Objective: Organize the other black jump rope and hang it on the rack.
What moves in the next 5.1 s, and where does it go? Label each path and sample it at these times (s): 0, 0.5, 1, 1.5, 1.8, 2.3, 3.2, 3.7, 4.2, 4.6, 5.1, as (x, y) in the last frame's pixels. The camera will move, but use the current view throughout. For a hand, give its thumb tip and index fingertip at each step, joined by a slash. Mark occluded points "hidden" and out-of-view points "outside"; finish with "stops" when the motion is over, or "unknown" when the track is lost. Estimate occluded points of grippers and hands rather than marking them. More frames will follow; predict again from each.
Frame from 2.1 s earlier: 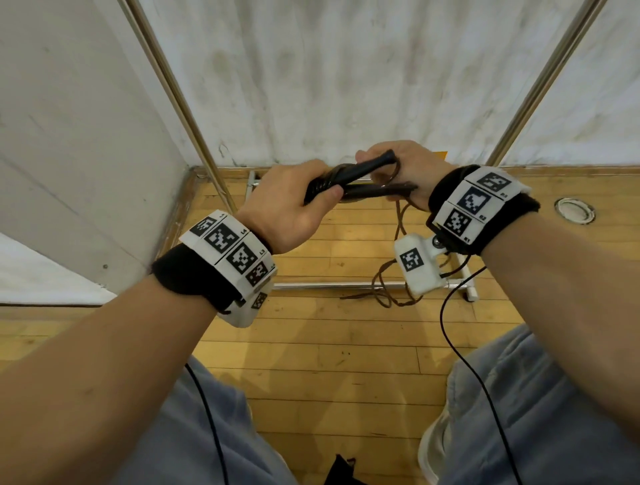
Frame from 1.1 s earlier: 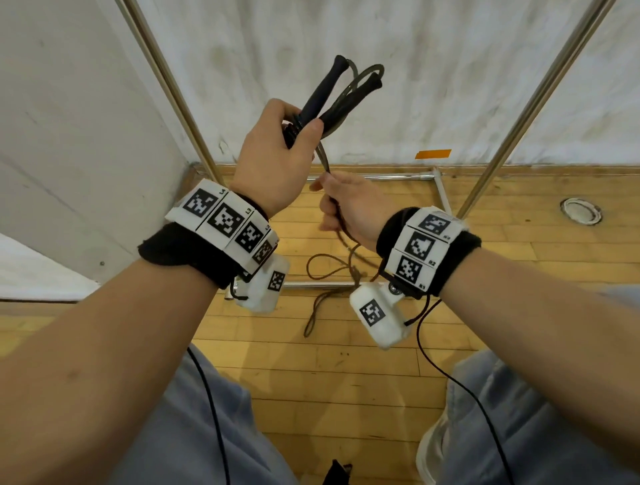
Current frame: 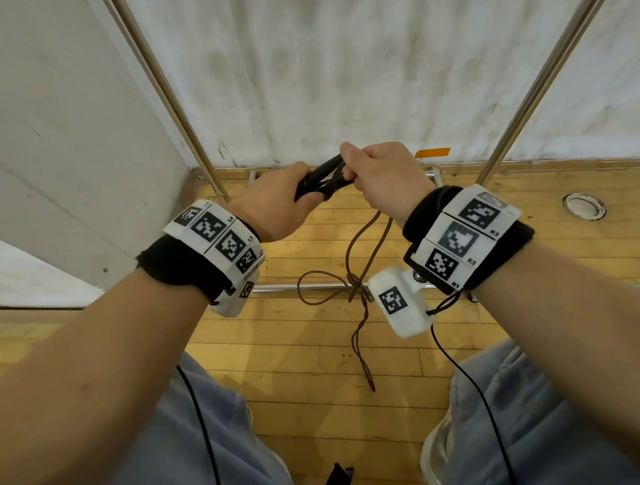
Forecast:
black jump rope: (318, 180) (338, 202) (340, 190) (307, 134) (311, 138) (288, 113) (301, 162) (345, 180) (356, 197) (321, 156) (321, 149)
left hand: (323, 193)/(314, 183) (335, 206)/(331, 199) (333, 203)/(327, 202) (307, 141)/(297, 139) (312, 141)/(305, 143) (288, 112)/(282, 121) (307, 173)/(290, 156) (356, 192)/(336, 182) (362, 209)/(357, 197) (330, 165)/(318, 144) (330, 151)/(317, 158)
right hand: (340, 141)/(342, 181) (348, 126)/(343, 163) (356, 145)/(368, 171) (329, 172)/(316, 190) (323, 178)/(327, 195) (298, 174)/(294, 194) (327, 159)/(340, 192) (357, 119)/(358, 161) (351, 131)/(373, 164) (328, 170)/(338, 197) (327, 180)/(329, 193)

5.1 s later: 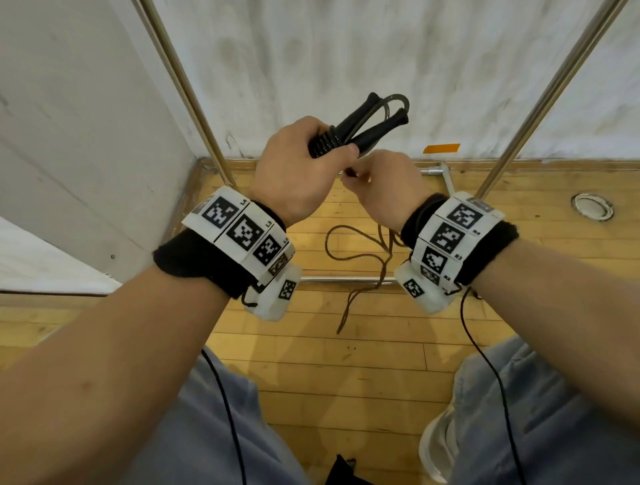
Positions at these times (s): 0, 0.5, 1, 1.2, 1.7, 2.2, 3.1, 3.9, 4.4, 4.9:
black jump rope: (342, 138) (322, 116) (294, 137) (302, 165) (352, 199) (366, 164) (274, 111) (312, 126) (299, 156) (350, 199)
left hand: (353, 139)/(338, 147) (335, 116)/(320, 127) (300, 144)/(279, 121) (306, 179)/(289, 156) (361, 213)/(346, 196) (382, 177)/(373, 175) (287, 104)/(278, 119) (323, 125)/(309, 141) (314, 162)/(286, 155) (359, 214)/(333, 204)
right hand: (345, 170)/(346, 184) (329, 162)/(321, 182) (330, 167)/(337, 195) (329, 184)/(349, 200) (357, 160)/(373, 174) (367, 138)/(380, 175) (370, 205)/(377, 162) (327, 167)/(337, 196) (323, 174)/(360, 196) (354, 158)/(377, 186)

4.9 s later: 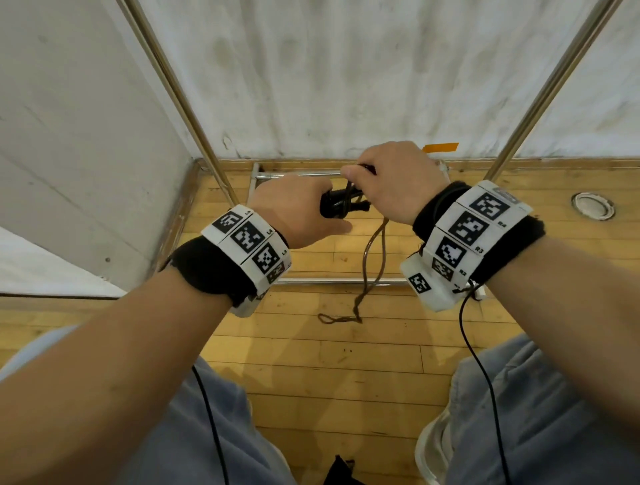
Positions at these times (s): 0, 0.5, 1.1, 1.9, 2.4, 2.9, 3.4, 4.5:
black jump rope: (339, 203) (340, 193) (306, 132) (301, 142) (285, 118) (279, 144) (337, 191) (328, 149)
left hand: (349, 218)/(322, 207) (348, 204)/(339, 201) (323, 132)/(305, 153) (308, 126)/(297, 142) (295, 118)/(289, 113) (288, 156)/(266, 139) (341, 205)/(333, 193) (343, 151)/(319, 147)
right hand: (342, 161)/(366, 189) (341, 151)/(346, 187) (326, 168)/(312, 160) (307, 200)/(315, 181) (329, 149)/(329, 176) (323, 169)/(341, 193) (341, 132)/(350, 158) (337, 170)/(331, 179)

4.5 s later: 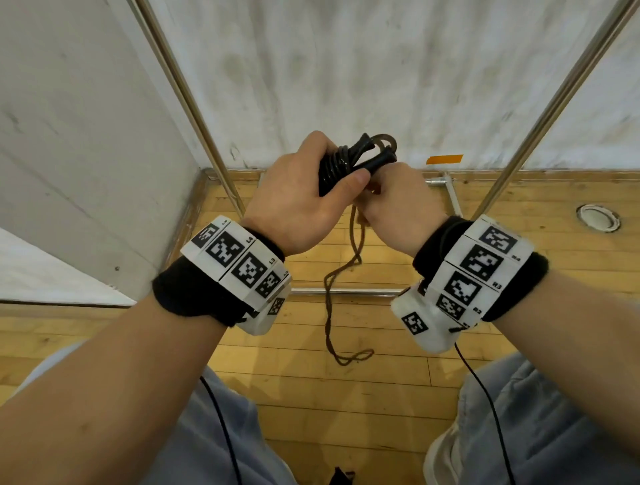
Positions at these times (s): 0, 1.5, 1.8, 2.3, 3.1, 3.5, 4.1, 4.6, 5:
black jump rope: (343, 166) (360, 214) (356, 180) (312, 135) (336, 221) (338, 180) (306, 180) (329, 219) (341, 212)
left hand: (360, 169)/(335, 165) (382, 231)/(358, 220) (378, 191)/(366, 188) (334, 133)/(323, 148) (349, 236)/(342, 223) (361, 189)/(351, 188) (325, 186)/(298, 182) (357, 237)/(332, 217) (367, 226)/(358, 219)
right hand: (351, 186)/(344, 195) (363, 170)/(380, 201) (363, 151)/(362, 171) (343, 180)/(333, 202) (339, 203)/(345, 219) (348, 164)/(345, 189) (326, 219)/(334, 229) (337, 198)/(333, 208) (335, 172)/(339, 184)

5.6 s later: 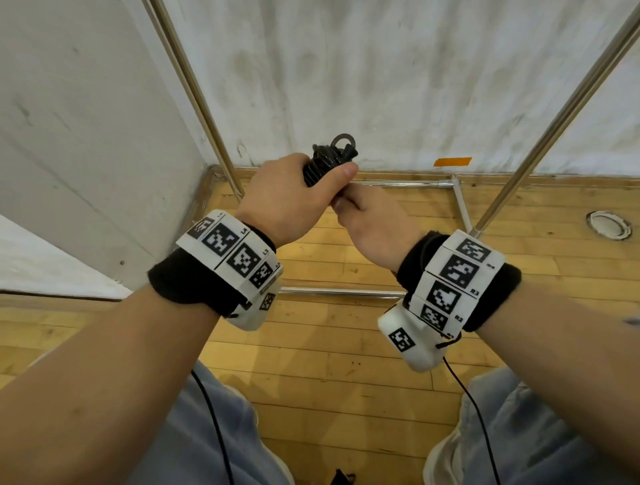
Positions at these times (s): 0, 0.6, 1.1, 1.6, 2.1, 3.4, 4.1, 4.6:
black jump rope: (324, 165) (333, 173) (326, 166) (336, 180) (334, 173) (337, 158) (356, 138) (340, 134)
left hand: (350, 161)/(316, 193) (343, 187)/(330, 178) (348, 179)/(345, 181) (349, 186)/(349, 182) (358, 195)/(346, 175) (351, 184)/(337, 150) (371, 137)/(358, 132) (348, 133)/(342, 137)
right hand: (334, 194)/(328, 210) (359, 186)/(364, 212) (354, 176)/(352, 204) (374, 181)/(354, 179) (356, 175)/(361, 196) (354, 183)/(358, 160) (387, 143)/(388, 135) (371, 142)/(360, 151)

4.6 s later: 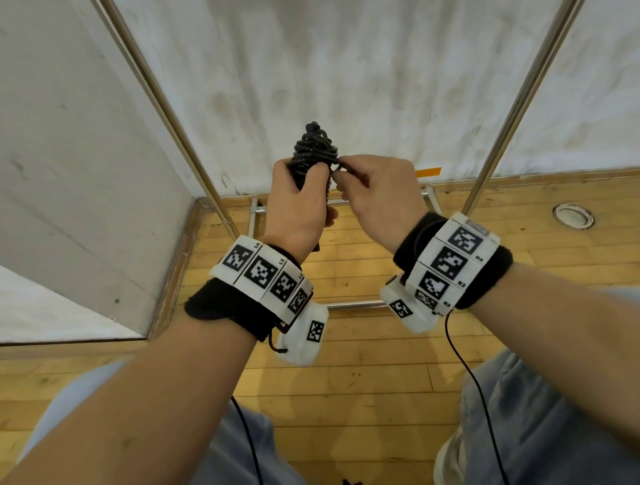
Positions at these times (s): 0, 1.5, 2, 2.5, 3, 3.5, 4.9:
black jump rope: (312, 162) (314, 183) (314, 182) (317, 183) (316, 184) (319, 193) (335, 186)
left hand: (319, 161)/(314, 164) (329, 179)/(315, 176) (324, 177)/(302, 171) (329, 184)/(311, 158) (338, 195)/(322, 162) (328, 188)/(325, 170) (328, 173)/(333, 162)
right hand: (339, 166)/(331, 174) (337, 181)/(337, 180) (335, 175)/(329, 171) (336, 184)/(328, 181) (333, 179)/(332, 188) (337, 199)/(338, 199) (354, 177)/(352, 179)

